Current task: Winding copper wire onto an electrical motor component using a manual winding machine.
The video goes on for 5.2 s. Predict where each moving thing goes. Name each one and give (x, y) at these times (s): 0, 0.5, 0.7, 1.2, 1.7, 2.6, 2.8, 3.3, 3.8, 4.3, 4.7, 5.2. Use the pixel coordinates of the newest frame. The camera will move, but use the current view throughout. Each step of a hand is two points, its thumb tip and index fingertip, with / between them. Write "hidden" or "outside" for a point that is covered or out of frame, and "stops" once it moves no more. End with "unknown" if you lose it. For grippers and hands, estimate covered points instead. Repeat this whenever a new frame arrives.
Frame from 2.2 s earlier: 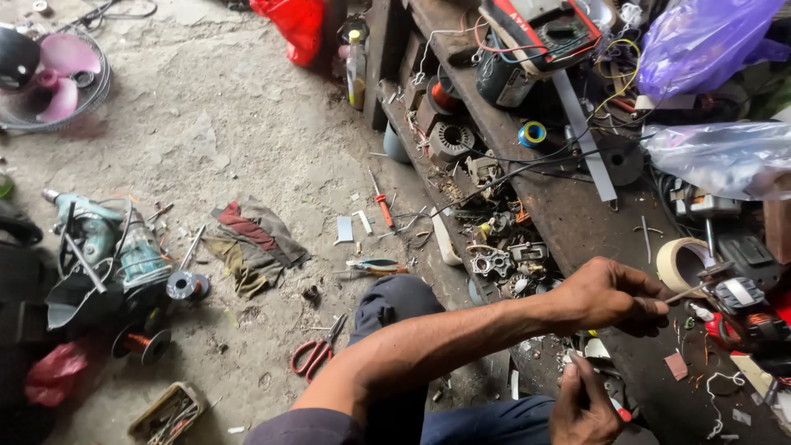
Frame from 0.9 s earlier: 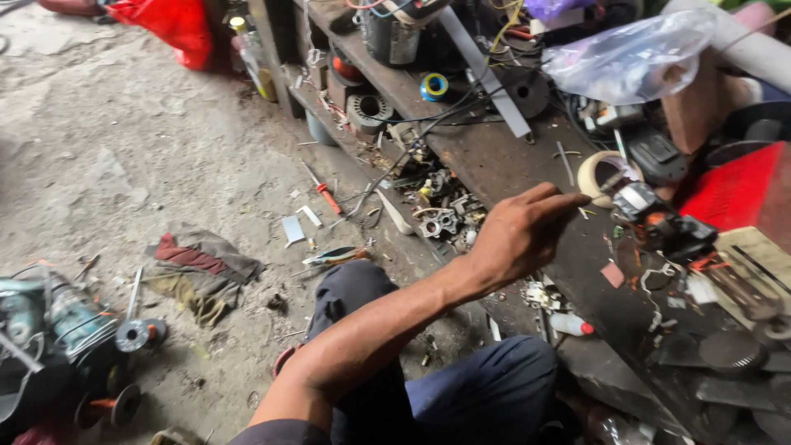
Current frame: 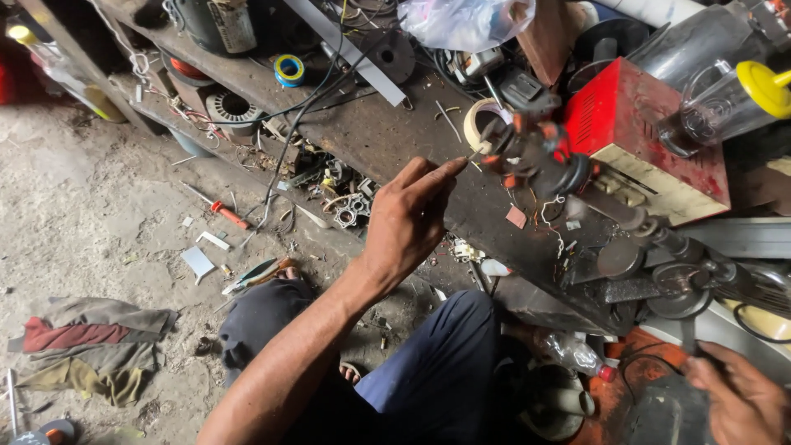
winding machine crank handle: (700, 356) (726, 296) (660, 329) (745, 281) (739, 354) (769, 318) (739, 281) (736, 349) (677, 317) (751, 281) (665, 331) (737, 281)
right hand: (707, 368)/(705, 344) (711, 306)/(707, 293) (667, 340)/(665, 329) (737, 305)/(748, 284) (747, 367)/(739, 337) (768, 331)/(759, 316) (719, 294)/(727, 275) (741, 363)/(733, 335) (672, 324)/(668, 309) (756, 296)/(765, 275) (673, 348)/(667, 328) (713, 290)/(724, 270)

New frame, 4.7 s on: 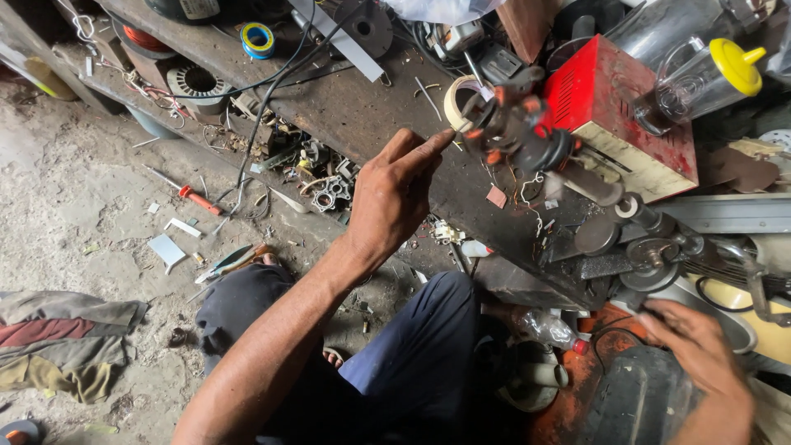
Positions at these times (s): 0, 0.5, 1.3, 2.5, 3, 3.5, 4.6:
winding machine crank handle: (644, 310) (711, 259) (704, 267) (716, 326) (645, 304) (715, 264) (642, 314)
right hand: (652, 326)/(646, 307) (689, 269)/(699, 249) (684, 274)/(692, 251) (722, 340)/(714, 311) (642, 317)/(643, 299) (712, 279)/(719, 258) (652, 327)/(646, 311)

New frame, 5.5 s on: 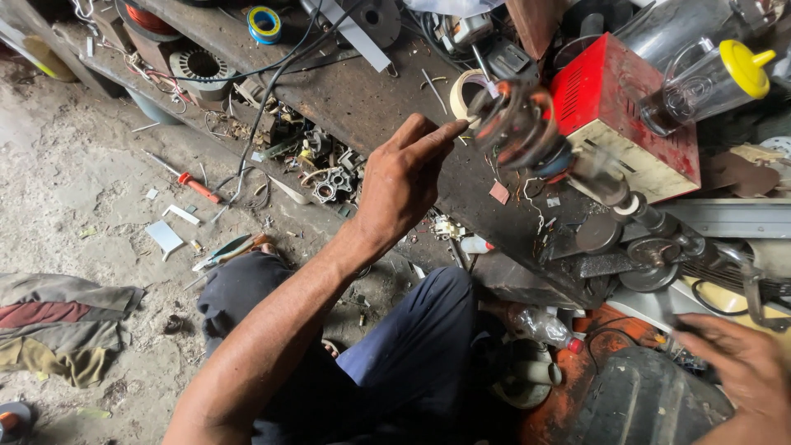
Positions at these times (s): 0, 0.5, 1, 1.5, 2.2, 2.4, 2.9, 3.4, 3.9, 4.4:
winding machine crank handle: (680, 325) (672, 284) (735, 278) (658, 321) (637, 308) (711, 323) (647, 295) (711, 257) (710, 318) (650, 295)
right hand: (686, 341)/(681, 316) (656, 297)/(656, 275) (735, 293)/(743, 272) (664, 338)/(660, 312) (645, 319)/(639, 308) (719, 339)/(713, 308) (641, 310)/(642, 298) (704, 276)/(713, 255) (719, 334)/(715, 307) (642, 308)/(640, 299)

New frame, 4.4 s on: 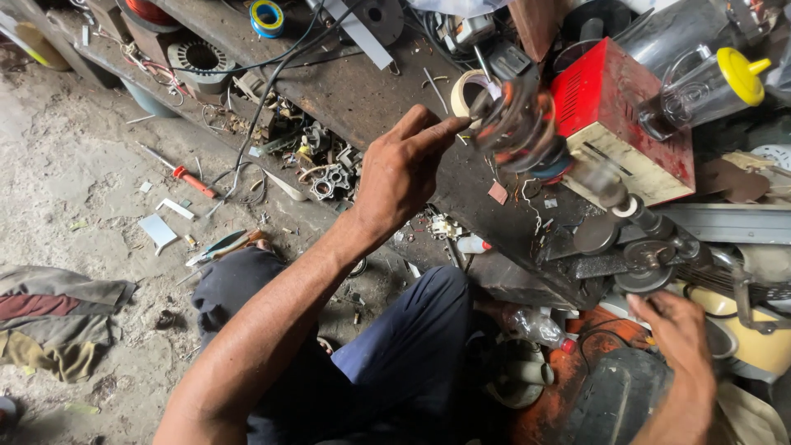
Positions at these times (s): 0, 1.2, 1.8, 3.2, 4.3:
winding machine crank handle: (645, 298) (714, 269) (715, 317) (653, 330) (735, 300)
right hand: (636, 311)/(635, 302) (718, 285)/(730, 265) (717, 330)/(717, 302) (661, 340)/(660, 319) (720, 305)/(737, 294)

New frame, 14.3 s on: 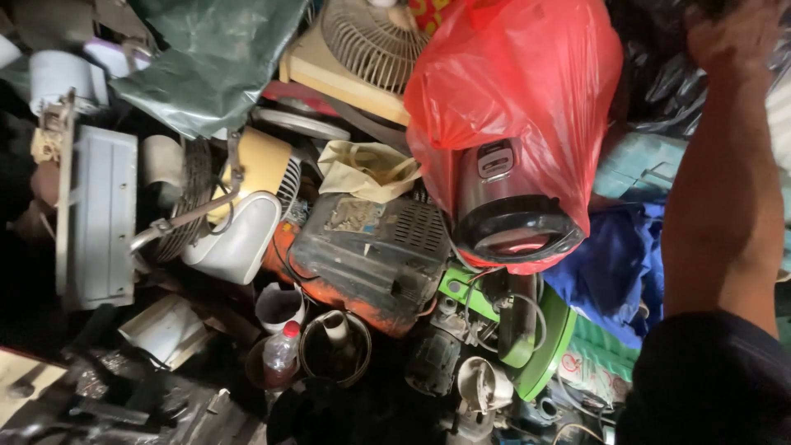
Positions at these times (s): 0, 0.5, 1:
black plastic bag: (674, 68) (702, 64) (647, 35)
right hand: (699, 10)/outside (693, 119)/(705, 95) (587, 84)/(600, 79)

